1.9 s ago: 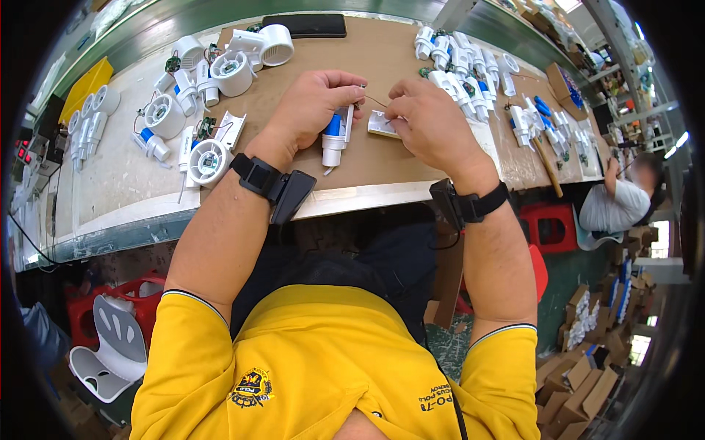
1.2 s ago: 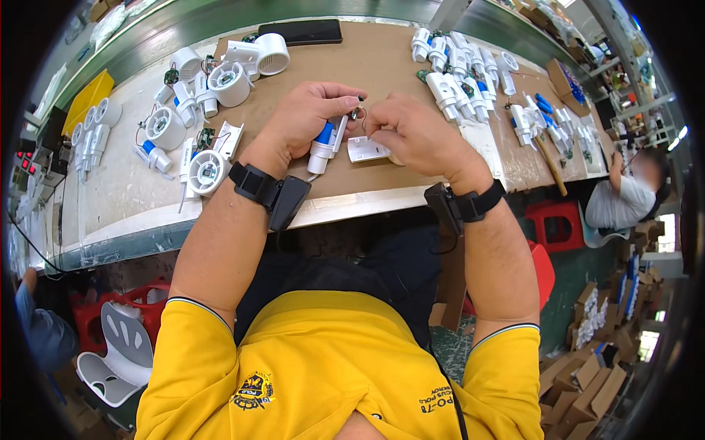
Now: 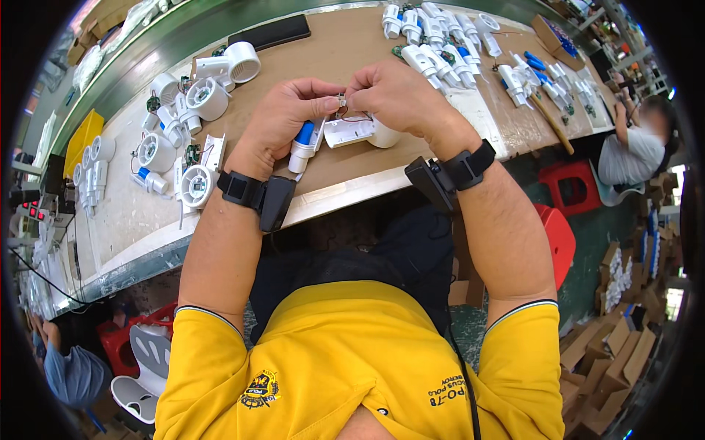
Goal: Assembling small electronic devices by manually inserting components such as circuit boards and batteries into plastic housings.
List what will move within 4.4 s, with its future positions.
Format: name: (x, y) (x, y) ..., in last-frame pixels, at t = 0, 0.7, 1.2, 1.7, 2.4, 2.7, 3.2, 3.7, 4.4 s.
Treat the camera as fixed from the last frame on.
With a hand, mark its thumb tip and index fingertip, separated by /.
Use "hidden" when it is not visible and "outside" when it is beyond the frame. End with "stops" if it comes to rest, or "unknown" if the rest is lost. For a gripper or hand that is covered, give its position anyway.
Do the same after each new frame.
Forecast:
white handle with blue battery and circuit board: (304, 143) (304, 145) (303, 146) (306, 147) (305, 148) (296, 150) (233, 166) (220, 150) (220, 150)
white round fan head housing: (368, 132) (367, 135) (365, 136) (366, 136) (359, 132) (360, 127) (241, 88) (250, 94) (250, 94)
left hand: (337, 98)/(343, 91) (336, 99)/(341, 92) (338, 100)/(341, 95) (335, 97)/(341, 95) (337, 95)/(341, 91) (328, 100)/(325, 94) (224, 120)/(219, 105) (328, 178)/(326, 140) (431, 118)/(431, 111)
right hand: (353, 99)/(357, 104) (351, 102)/(354, 106) (350, 103)/(354, 108) (350, 101)/(352, 106) (350, 101)/(355, 101) (370, 133)/(360, 95) (270, 103)/(251, 86) (482, 80)/(494, 69) (476, 121)/(462, 105)

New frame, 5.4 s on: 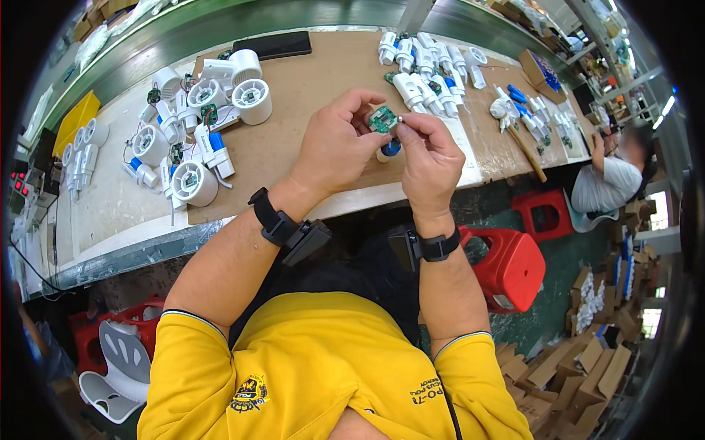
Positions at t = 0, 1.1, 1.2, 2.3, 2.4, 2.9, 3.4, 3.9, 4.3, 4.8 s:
white handle with blue battery and circuit board: (388, 147) (379, 160) (379, 160) (383, 163) (384, 165) (370, 150) (376, 143) (358, 135) (330, 140) (325, 147)
white round fan head housing: (476, 59) (476, 59) (476, 59) (476, 59) (476, 59) (476, 59) (476, 59) (475, 92) (383, 161) (362, 152)
left hand: (386, 134)/(382, 104) (369, 138)/(381, 112) (368, 138)/(380, 112) (371, 145)/(388, 125) (373, 145)/(389, 125) (354, 133)/(357, 110) (351, 127)/(349, 106) (352, 127)/(341, 97) (343, 116)/(337, 87) (348, 121)/(344, 90)
right hand: (402, 127)/(403, 119) (392, 122)/(387, 124) (391, 123)/(387, 124) unknown

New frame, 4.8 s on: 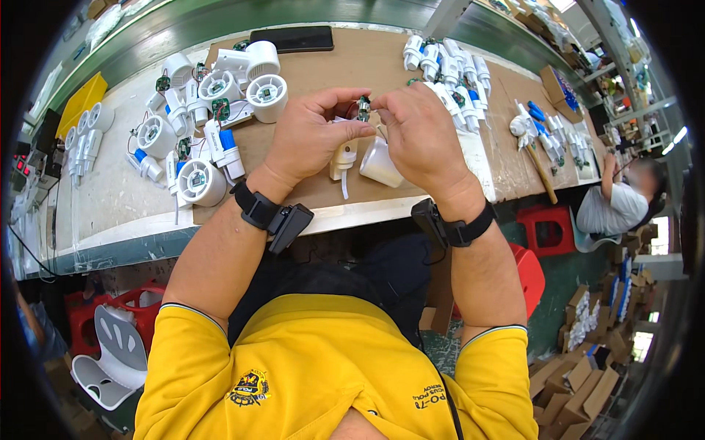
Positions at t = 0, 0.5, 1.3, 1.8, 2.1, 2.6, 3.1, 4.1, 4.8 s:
white handle with blue battery and circuit board: (344, 154) (344, 154) (338, 153) (331, 153) (324, 157) (317, 152) (326, 163) (316, 166) (327, 164)
white round fan head housing: (381, 163) (380, 163) (377, 164) (388, 157) (376, 156) (368, 146) (382, 155) (363, 159) (382, 158)
left hand: (371, 130)/(369, 96) (372, 131)/(368, 98) (371, 131)/(366, 100) (364, 123)/(363, 93) (358, 123)/(356, 96) (351, 125)/(353, 92) (368, 149)/(375, 114) (363, 137)/(360, 110) (370, 142)/(375, 114)
right hand: (385, 109)/(382, 107) (383, 110)/(380, 107) (380, 118)/(378, 112) (398, 125)/(395, 109) (410, 132)/(409, 124) (406, 148)/(410, 141) (407, 149)/(408, 139) (384, 146)/(377, 140) (385, 127)/(387, 132)

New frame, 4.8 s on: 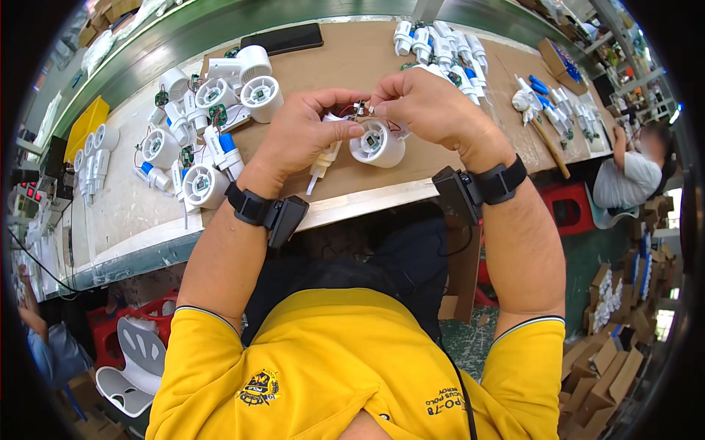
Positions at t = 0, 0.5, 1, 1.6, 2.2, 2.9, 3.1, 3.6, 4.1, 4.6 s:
white handle with blue battery and circuit board: (325, 156) (325, 157) (324, 157) (326, 162) (317, 163) (328, 182) (347, 175) (365, 166) (370, 162) (365, 166)
white round fan head housing: (379, 144) (379, 145) (376, 146) (373, 156) (372, 150) (359, 105) (347, 102) (350, 107) (364, 94) (376, 96)
left hand: (365, 130)/(368, 101) (366, 133)/(367, 103) (365, 132)/(365, 106) (369, 135)/(366, 112) (360, 135)/(355, 110) (361, 132)/(352, 105) (359, 140)/(352, 112) (355, 145)/(358, 128) (353, 125)/(359, 117) (370, 121)/(370, 120)
right hand: (378, 113)/(382, 118) (375, 113)/(381, 119) (373, 113)/(377, 120) (374, 117)/(375, 123) (388, 135)/(387, 122) (359, 160)/(368, 131) (374, 149)/(380, 119) (384, 132)/(377, 121) (396, 128)/(390, 114) (392, 135)/(386, 118)

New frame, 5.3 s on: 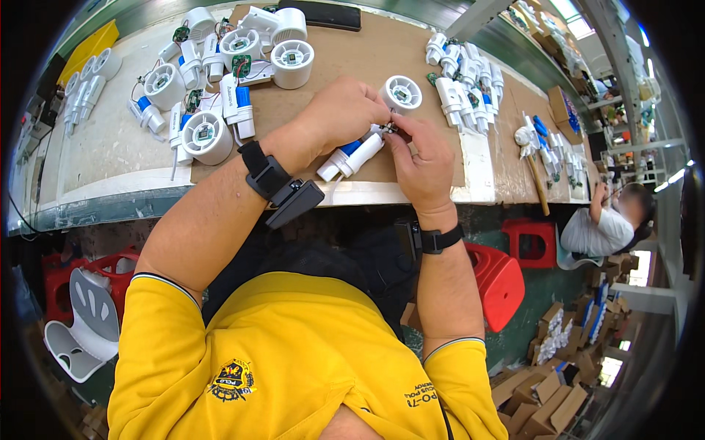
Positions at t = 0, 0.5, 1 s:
left hand: (389, 115)/(388, 116) (376, 116)/(374, 121) (395, 110)/(393, 109)

